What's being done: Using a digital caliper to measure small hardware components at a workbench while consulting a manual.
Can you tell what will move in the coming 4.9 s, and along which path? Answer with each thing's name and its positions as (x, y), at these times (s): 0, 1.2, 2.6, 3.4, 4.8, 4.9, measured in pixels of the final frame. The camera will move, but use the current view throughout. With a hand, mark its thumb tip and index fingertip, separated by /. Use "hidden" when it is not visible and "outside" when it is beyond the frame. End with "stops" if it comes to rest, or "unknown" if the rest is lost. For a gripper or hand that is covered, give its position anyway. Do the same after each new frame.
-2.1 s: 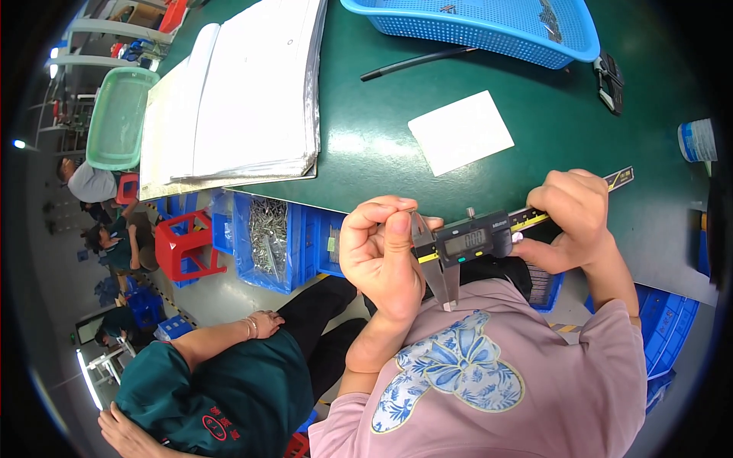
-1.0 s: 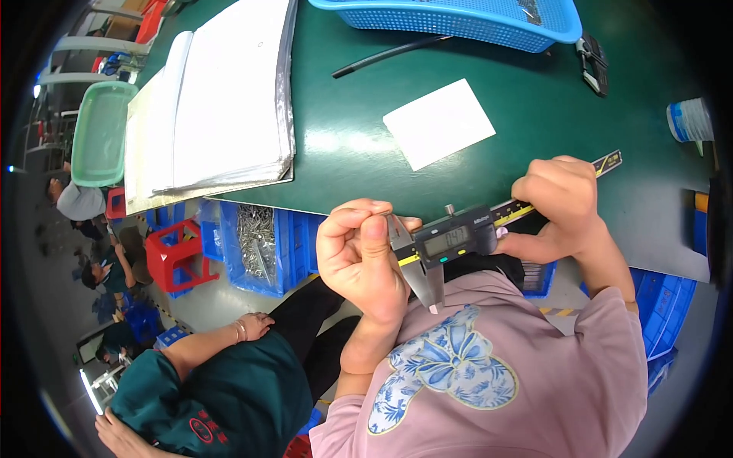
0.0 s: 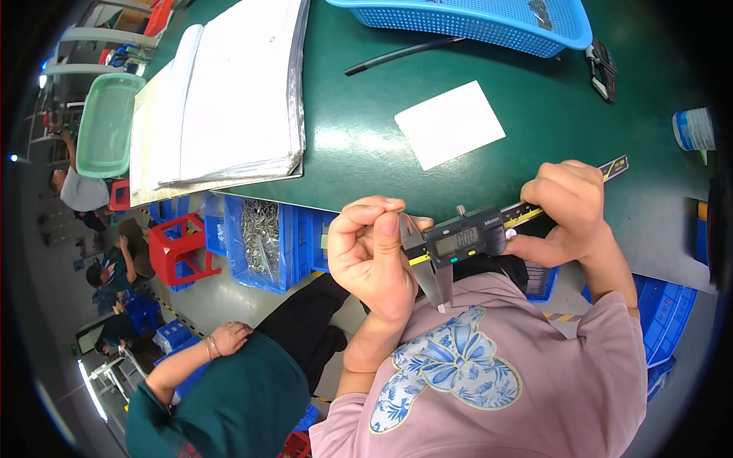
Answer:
digital caliper: (479, 232) (474, 230) (472, 172) (419, 268) (451, 238) (450, 239)
tiny metal part: (400, 212) (394, 209) hidden hidden (362, 227) (362, 227)
left hand: (387, 215)/(375, 211) (385, 212)/(370, 208) (405, 201)/(398, 187) (422, 235)/(414, 221) (352, 235)/(345, 225) unknown
right hand: (497, 243)/(537, 203) (503, 239)/(528, 202) (487, 192)/(499, 160) (434, 240)/(442, 234) (469, 251)/(499, 209) (470, 251)/(498, 209)

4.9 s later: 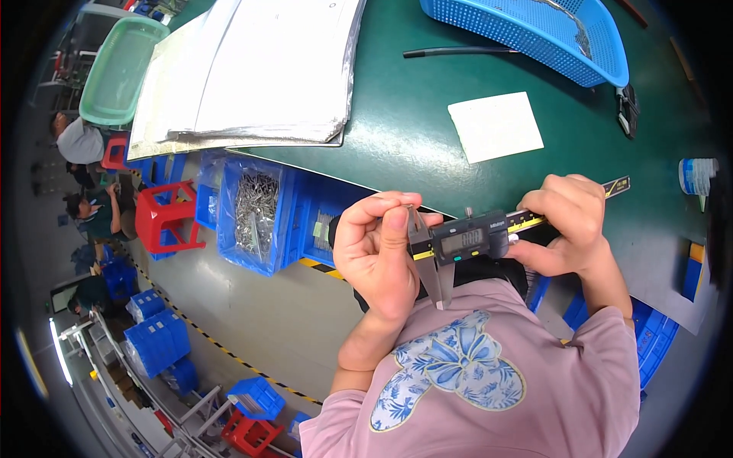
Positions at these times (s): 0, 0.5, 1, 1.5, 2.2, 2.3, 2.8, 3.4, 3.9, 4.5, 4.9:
digital caliper: (483, 234) (482, 235) (477, 234) (482, 235) (478, 238) (477, 238) (484, 235) (506, 267) (502, 260) (487, 231) (486, 233)
tiny metal part: (408, 205) (406, 207) (404, 205) (406, 206) (403, 209) (403, 209) (457, 213) (507, 218) (509, 209) (411, 203) (411, 205)
right hand: (500, 247)/(533, 210) (506, 246)/(529, 210) (502, 245)/(531, 212) (498, 248)/(536, 212) (505, 248)/(529, 214) (504, 249)/(528, 215) (501, 249)/(539, 214) (513, 221)/(524, 217) (511, 221)/(521, 206) (501, 248)/(525, 209) (502, 251)/(526, 211)

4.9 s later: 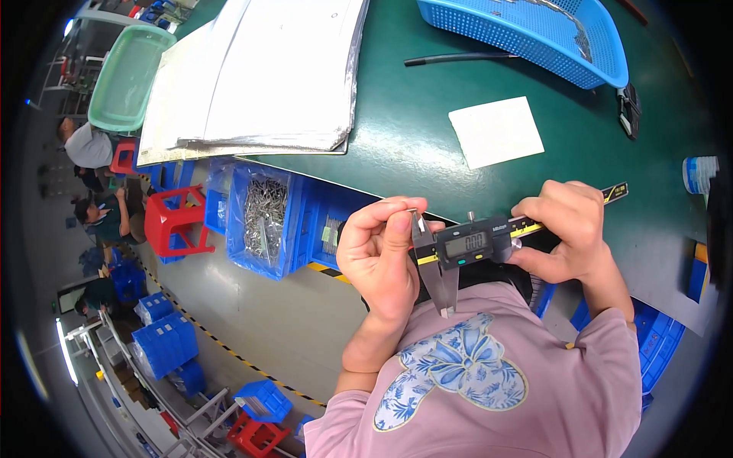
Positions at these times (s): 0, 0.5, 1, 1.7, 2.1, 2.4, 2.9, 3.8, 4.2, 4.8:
digital caliper: (487, 237) (486, 238) (484, 240) (487, 239) (492, 217) (488, 214) (392, 197) (513, 132) (536, 119) (546, 106)
pale green sticky note pad: (496, 132) (496, 132) (496, 132) (496, 132) (496, 132) (496, 132) (496, 132) (501, 136) (511, 124) (522, 109)
left hand: (400, 215)/(398, 205) (400, 217)/(397, 205) (398, 218)/(393, 209) (393, 208)/(390, 199) (382, 202)/(381, 191) (295, 168)/(297, 164) (220, 150)/(221, 149) (231, 184)/(234, 181) (320, 166)/(303, 152) (327, 176)/(315, 151)
right hand: (503, 254)/(527, 214) (504, 252)/(526, 215) (509, 253)/(527, 216) (503, 249)/(539, 219) (503, 235)/(535, 207) (499, 231)/(528, 204) (411, 213)/(387, 136) (515, 154)/(532, 129) (554, 132)/(562, 122) (563, 120)/(567, 108)

